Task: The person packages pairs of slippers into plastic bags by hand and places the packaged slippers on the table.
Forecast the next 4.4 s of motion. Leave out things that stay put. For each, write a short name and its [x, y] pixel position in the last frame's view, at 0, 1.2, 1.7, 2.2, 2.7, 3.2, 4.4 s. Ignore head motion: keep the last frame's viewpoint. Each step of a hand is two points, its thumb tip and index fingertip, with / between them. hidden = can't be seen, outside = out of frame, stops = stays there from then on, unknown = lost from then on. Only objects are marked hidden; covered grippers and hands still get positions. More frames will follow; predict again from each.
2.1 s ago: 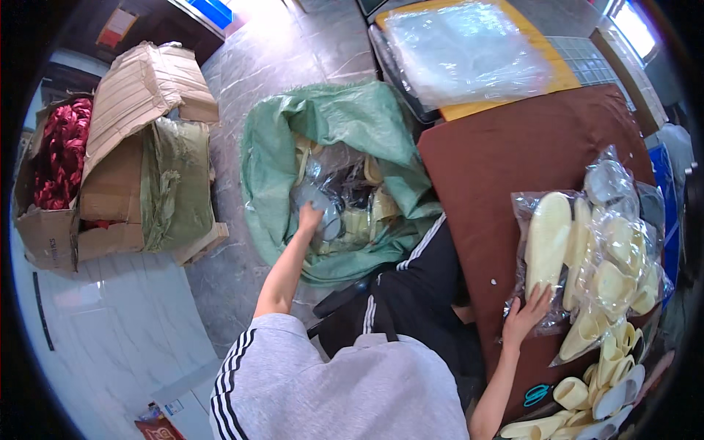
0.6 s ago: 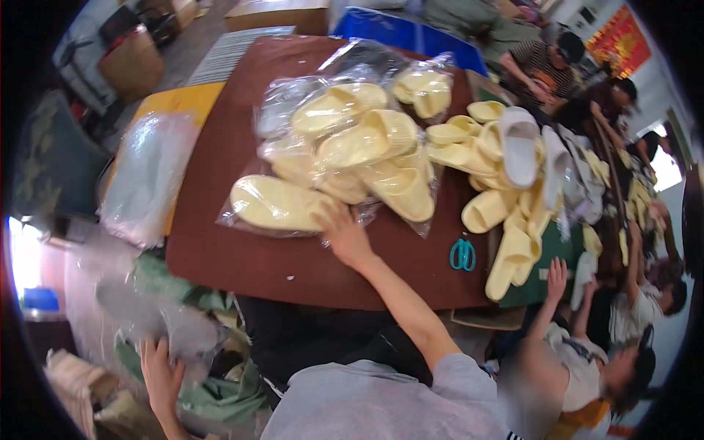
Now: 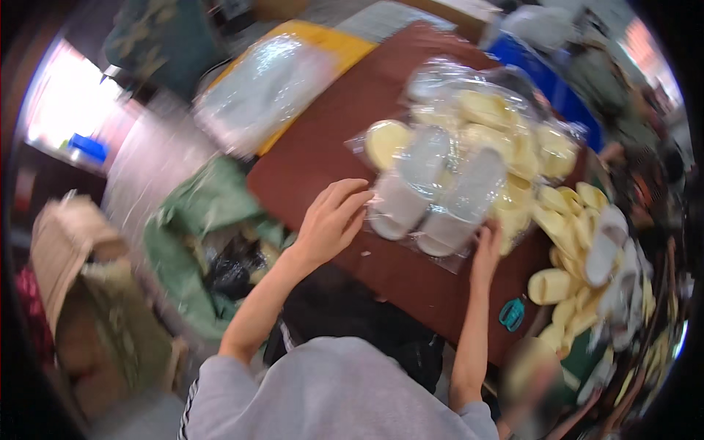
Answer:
bunch of bagged yellow and gray slippers: hidden [242, 242] [262, 269] [266, 270] [270, 272] [229, 259] [495, 152]
left hand: [362, 213]/[370, 195] [262, 224]/[241, 232] [257, 247]/[259, 248] [270, 247]/[274, 245] [259, 242]/[264, 240] [218, 280]/[207, 276] [455, 174]/[469, 136]
right hand: [487, 229]/[494, 218] [471, 256]/[484, 248] [473, 266]/[489, 257] [470, 274]/[487, 268] [465, 264]/[482, 260] [446, 256]/[460, 243] [517, 257]/[536, 248]

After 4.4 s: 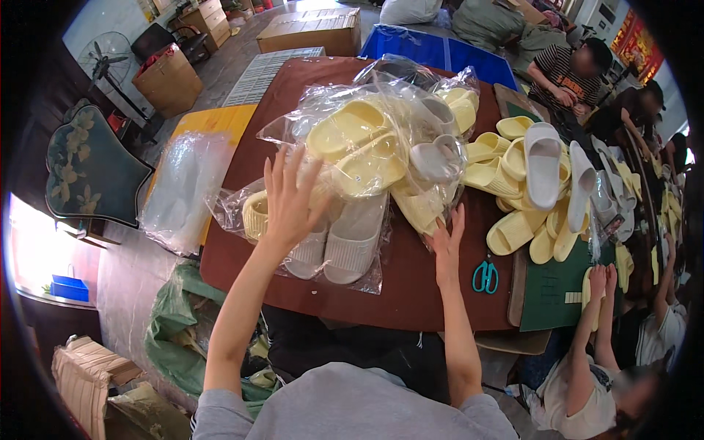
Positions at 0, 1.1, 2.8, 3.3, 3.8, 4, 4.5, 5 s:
pair of yellow slippers: [264, 211] [241, 217] [314, 294] [356, 291] [369, 297] [373, 290] [396, 279] [556, 297]
clear plastic bag: [251, 211] [247, 210] [317, 295] [354, 292] [354, 295] [362, 288] [364, 282] [367, 283]
left hand: [330, 196]/[321, 159] [198, 223]/[194, 208] [281, 279]/[266, 258] [298, 285]/[290, 265] [279, 273]/[270, 263] [283, 293]/[267, 272] [304, 287]/[301, 260] [317, 274]/[314, 249]
right hand: [440, 228]/[461, 208] [356, 278]/[340, 257] [356, 299]/[352, 277] [407, 288]/[403, 283] [409, 308]/[405, 287] [414, 304]/[413, 283] [436, 290]/[438, 269] [543, 333]/[548, 324]

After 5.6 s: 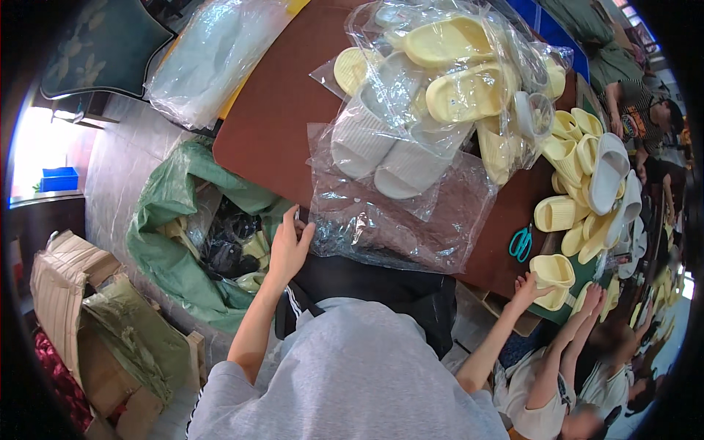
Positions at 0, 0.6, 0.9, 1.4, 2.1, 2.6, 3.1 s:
bagged pair of gray slippers: [398, 132] [398, 132] [398, 132] [393, 132] [428, 160] [478, 238] [414, 208]
clear plastic bag: [394, 214] [383, 215] [389, 223] [408, 219] stops
left hand: [307, 226]/[294, 206] [306, 235]/[293, 206] [320, 219]/[325, 197] unknown
right hand: [532, 269]/[550, 281] [416, 244]/[430, 210] [436, 246]/[445, 230] [395, 144]/[410, 138] [502, 111]/[502, 115] [486, 241]/[484, 242] [477, 248]/[479, 237]

